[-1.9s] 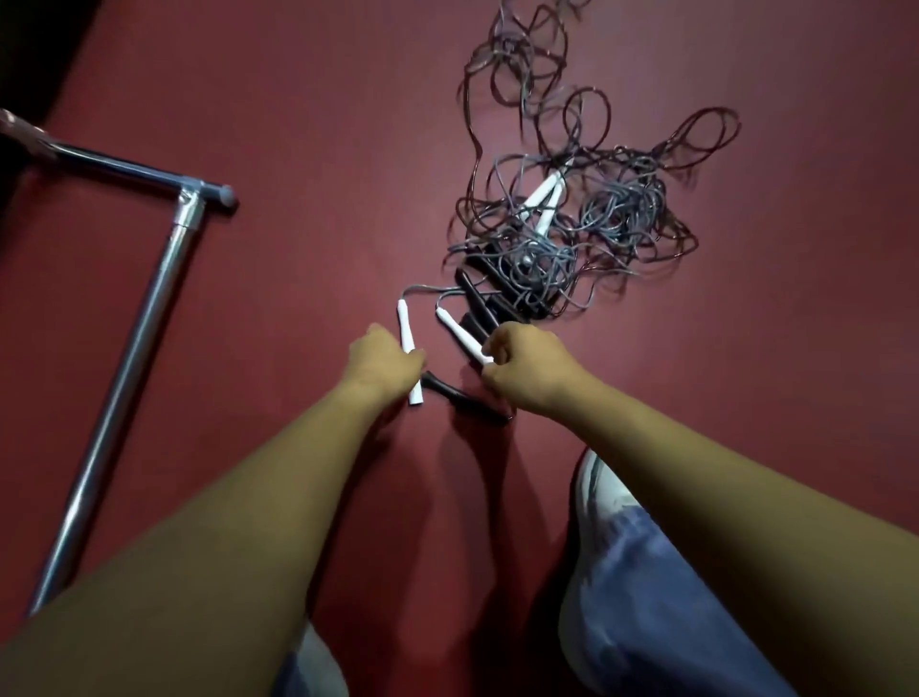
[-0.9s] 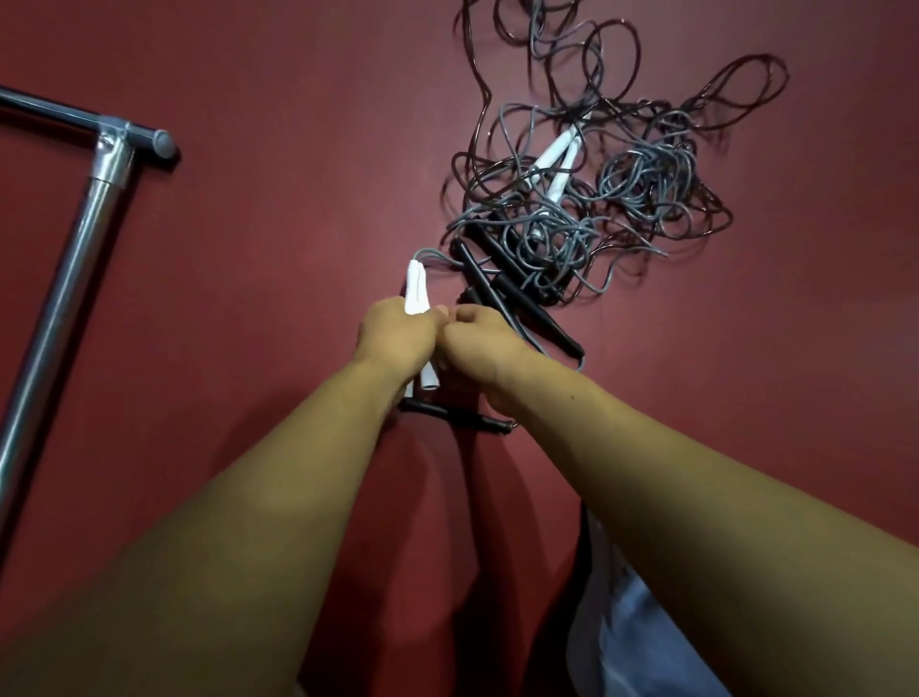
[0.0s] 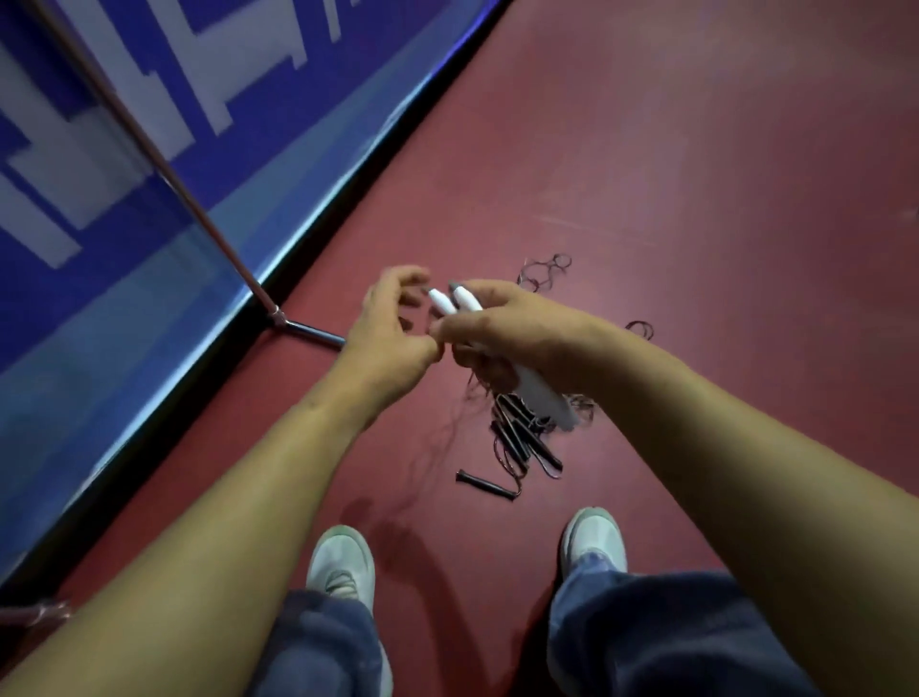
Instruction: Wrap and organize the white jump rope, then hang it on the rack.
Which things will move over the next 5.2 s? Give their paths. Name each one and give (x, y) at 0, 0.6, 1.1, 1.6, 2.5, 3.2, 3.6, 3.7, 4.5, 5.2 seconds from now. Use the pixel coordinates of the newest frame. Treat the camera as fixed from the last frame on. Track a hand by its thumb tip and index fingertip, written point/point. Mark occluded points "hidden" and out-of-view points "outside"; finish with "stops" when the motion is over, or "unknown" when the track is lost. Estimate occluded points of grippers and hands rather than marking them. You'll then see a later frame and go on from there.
white-handled jump rope with gray cord: (503, 356) (515, 327) (493, 385) (515, 319) (543, 306) (515, 306) (526, 294) (530, 293) (484, 377) (469, 409)
left hand: (436, 346)/(443, 298) (448, 316)/(422, 341) (377, 306)/(372, 326) (460, 344)/(471, 370) (533, 417)/(497, 454) (510, 394)/(484, 442) (501, 344)/(501, 430) (514, 378)/(508, 438) (481, 366)/(458, 360) (462, 370)/(458, 360)
right hand: (438, 328)/(442, 326) (477, 309)/(460, 317) (457, 391)/(463, 400) (473, 330)/(475, 331) (500, 296)/(518, 300) (496, 274)/(477, 274) (500, 283)/(496, 272) (497, 269)/(504, 274) (458, 330)/(487, 391) (411, 444)/(467, 448)

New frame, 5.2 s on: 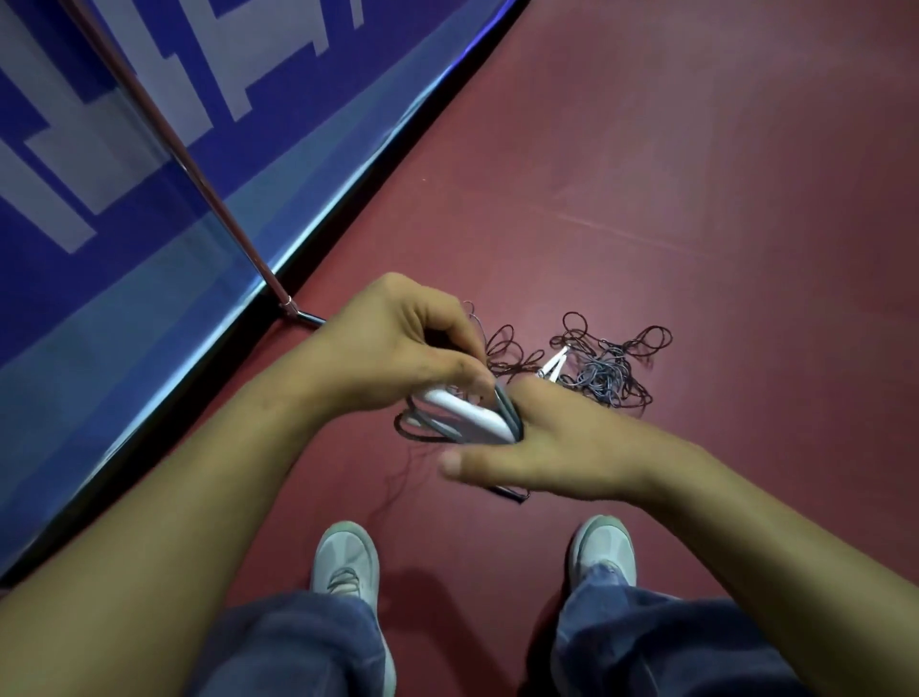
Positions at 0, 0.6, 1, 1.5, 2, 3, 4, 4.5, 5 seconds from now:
white-handled jump rope with gray cord: (491, 421) (551, 327) (538, 399) (498, 429) (561, 377) (552, 359) (550, 357) (571, 322) (540, 355)
left hand: (485, 380)/(482, 369) (513, 369)/(511, 413) (529, 451)/(517, 461) (497, 405)/(467, 389) (506, 468)/(507, 483) (526, 426)/(513, 464) (536, 374)/(524, 439) (528, 376)/(524, 394) (546, 352)/(534, 407)
right hand: (432, 457)/(488, 461) (537, 367)/(540, 328) (556, 421)/(556, 385) (479, 453)/(520, 415) (561, 401)/(567, 368) (552, 392)/(553, 330) (530, 391)/(527, 334) (561, 351)/(560, 319) (530, 382)/(536, 349)

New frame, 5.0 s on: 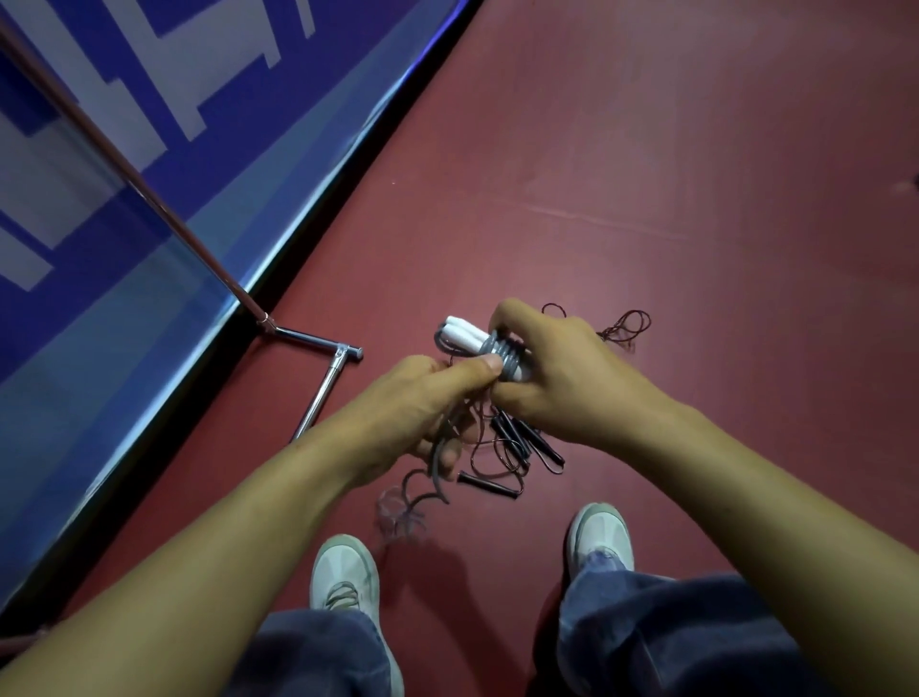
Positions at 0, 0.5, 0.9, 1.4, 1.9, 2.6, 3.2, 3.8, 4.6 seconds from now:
white-handled jump rope with gray cord: (503, 354) (517, 350) (503, 347) (512, 356) (459, 431) (517, 407) (513, 344) (501, 431) (540, 404)
left hand: (506, 351)/(503, 405) (510, 319)/(495, 394) (492, 310)/(483, 389) (520, 462)/(497, 457) (483, 387)/(465, 387) (497, 437)/(475, 447) (497, 376)/(493, 409) (489, 374)/(476, 386) (499, 419)/(465, 437)
right hand: (496, 381)/(499, 347) (498, 373)/(501, 333) (508, 381)/(529, 386) (550, 377)/(557, 376) (480, 455)/(503, 440) (534, 417)/(546, 414) (532, 380)/(554, 384) (539, 427)/(557, 425) (573, 412)/(587, 416)

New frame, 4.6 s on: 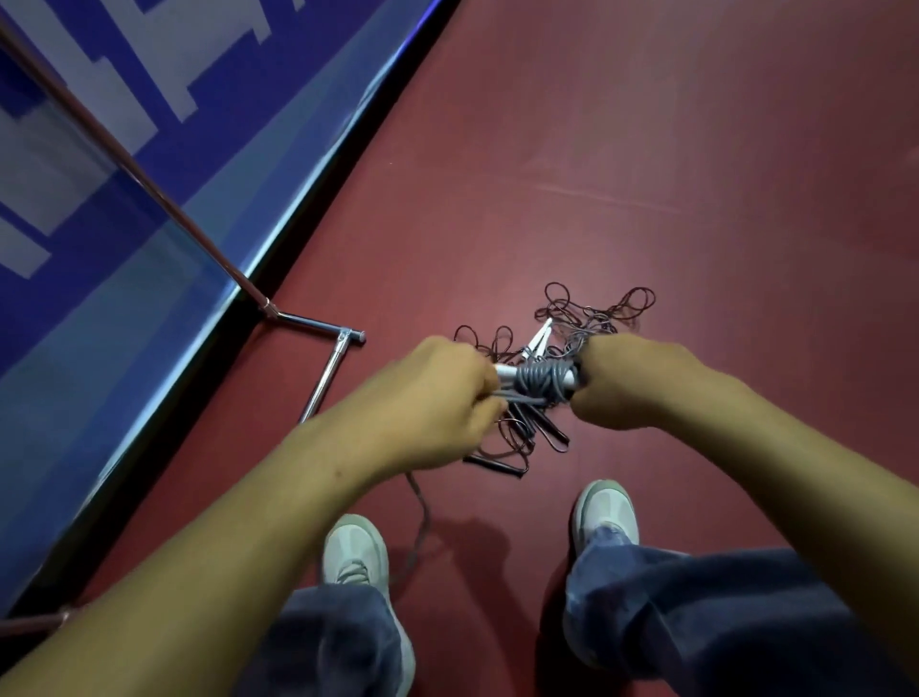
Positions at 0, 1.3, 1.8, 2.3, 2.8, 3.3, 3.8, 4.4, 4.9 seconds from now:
white-handled jump rope with gray cord: (543, 379) (507, 434) (530, 321) (532, 370) (529, 446) (533, 344) (515, 337) (533, 359) (520, 365)
left hand: (502, 394)/(468, 412) (466, 357)/(463, 355) (498, 357)/(479, 385) (478, 381)/(448, 398) (494, 419)/(489, 413) (513, 322)/(517, 302) (502, 270)/(480, 344) (501, 289)/(513, 339) (488, 316)/(477, 385)
right hand: (577, 387)/(591, 391) (552, 435)/(573, 431) (558, 360)/(559, 367) (573, 386)/(591, 390) (568, 479)/(591, 464) (528, 411)/(545, 393) (501, 402)/(533, 398) (497, 357)/(457, 318) (480, 336)/(472, 338)

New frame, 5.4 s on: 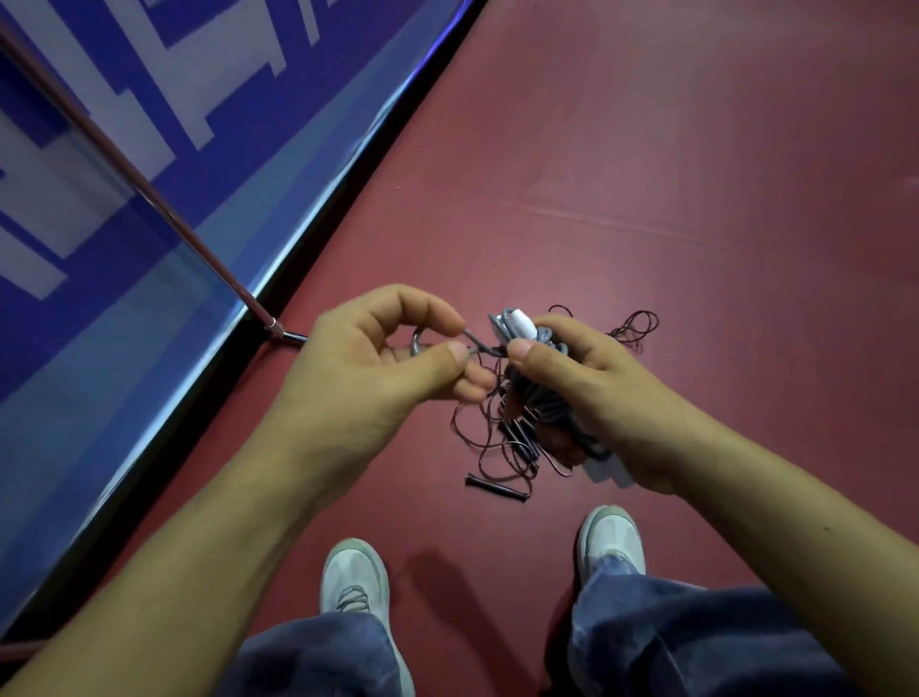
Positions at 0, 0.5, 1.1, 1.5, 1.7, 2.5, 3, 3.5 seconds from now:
white-handled jump rope with gray cord: (549, 388) (547, 389) (549, 389) (551, 382) (543, 386) (533, 385) (536, 402) (541, 389)
left hand: (467, 354)/(462, 327) (434, 286)/(468, 280) (484, 310)/(490, 329) (487, 320)/(484, 300) (489, 324)/(493, 311) (479, 310)/(485, 294) (497, 334)/(486, 333) (505, 340)/(492, 332)
right hand: (513, 344)/(512, 360) (509, 336)/(507, 352) (512, 335)/(511, 353) (518, 327)/(510, 344) (513, 326)/(499, 348) (509, 312)/(484, 367) (500, 336)/(491, 381) (516, 324)/(508, 364)

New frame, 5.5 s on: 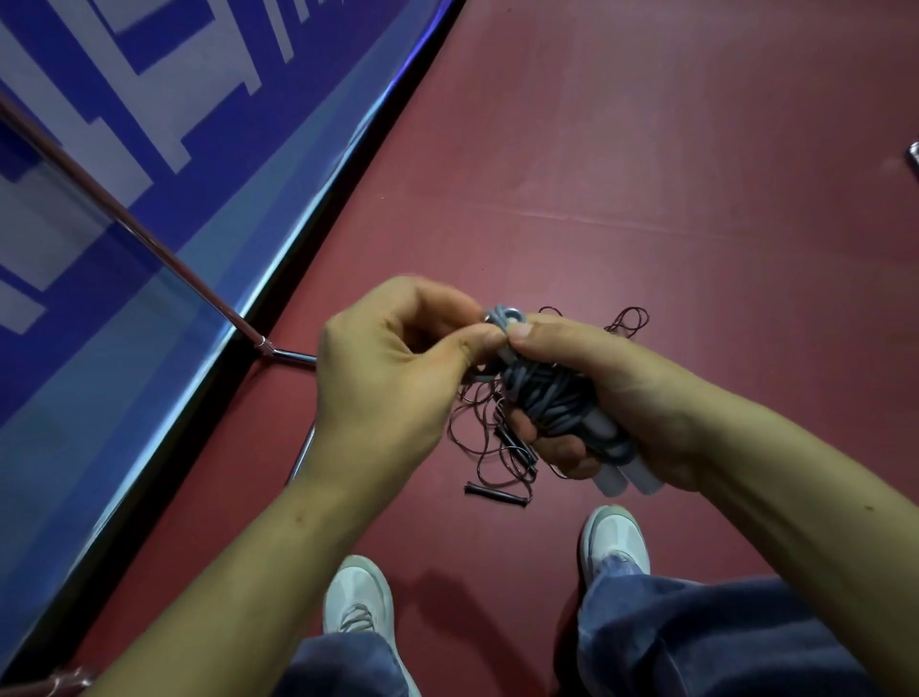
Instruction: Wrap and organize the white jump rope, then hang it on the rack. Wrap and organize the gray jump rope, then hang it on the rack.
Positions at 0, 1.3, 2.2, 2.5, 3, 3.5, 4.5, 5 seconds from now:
white-handled jump rope with gray cord: (554, 397) (531, 432) hidden hidden hidden hidden hidden hidden
left hand: (504, 335)/(475, 309) (403, 309)/(421, 308) unknown
right hand: (500, 329)/(473, 350) (478, 404)/(503, 429) unknown

